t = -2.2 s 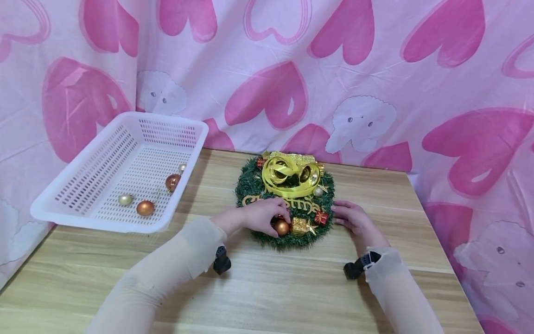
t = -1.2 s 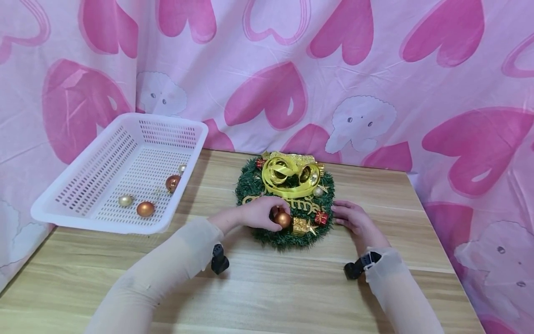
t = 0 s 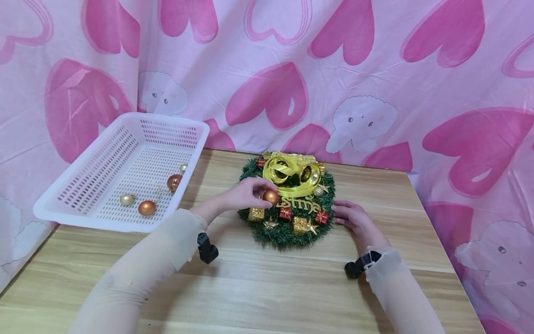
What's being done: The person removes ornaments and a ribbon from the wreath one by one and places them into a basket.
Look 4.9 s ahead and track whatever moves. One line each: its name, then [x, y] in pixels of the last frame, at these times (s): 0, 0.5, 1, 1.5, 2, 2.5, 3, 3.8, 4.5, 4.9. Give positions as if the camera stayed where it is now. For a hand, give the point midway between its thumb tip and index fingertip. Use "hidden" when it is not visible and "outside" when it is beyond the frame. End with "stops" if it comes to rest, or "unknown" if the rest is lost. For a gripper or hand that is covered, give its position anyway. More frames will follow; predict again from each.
orange ball ornament: [270, 198] [259, 189] [240, 175] [216, 159] [187, 156] [172, 160] [166, 172] [145, 203] stops
left hand: [275, 201] [263, 192] [243, 176] [218, 159] [190, 156] [175, 160] [167, 173] [200, 158] [279, 172] [301, 178]

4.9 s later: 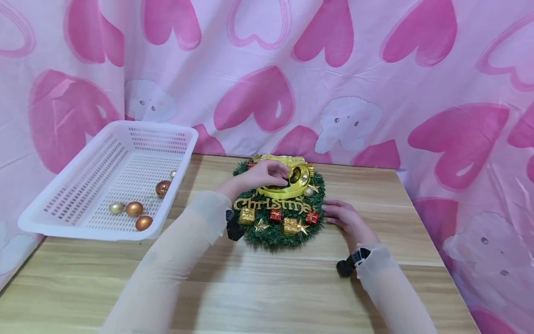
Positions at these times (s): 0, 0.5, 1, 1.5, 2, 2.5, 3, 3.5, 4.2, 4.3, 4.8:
small gold ball ornament: [309, 191] [308, 191] [307, 191] [307, 191] [312, 195] [314, 193] [313, 190] [301, 182] [287, 175] [285, 175] [269, 167]
left hand: [290, 179] [310, 187] [316, 189] [312, 194] [313, 200] [317, 198] [316, 193] [305, 186] [291, 178] [289, 177] [272, 169]

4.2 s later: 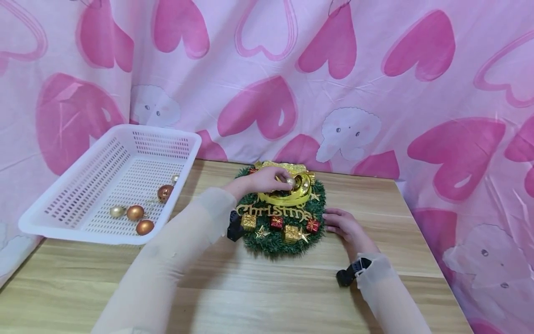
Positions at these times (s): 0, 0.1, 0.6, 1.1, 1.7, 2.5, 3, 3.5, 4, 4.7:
small gold ball ornament: [290, 182] [288, 181] [272, 173] [245, 164] [206, 155] [164, 160] [154, 168] [144, 187] [144, 187] hidden
left hand: [293, 185] [291, 184] [274, 175] [250, 168] [214, 159] [170, 165] [158, 173] [156, 169] [160, 149] [200, 138]

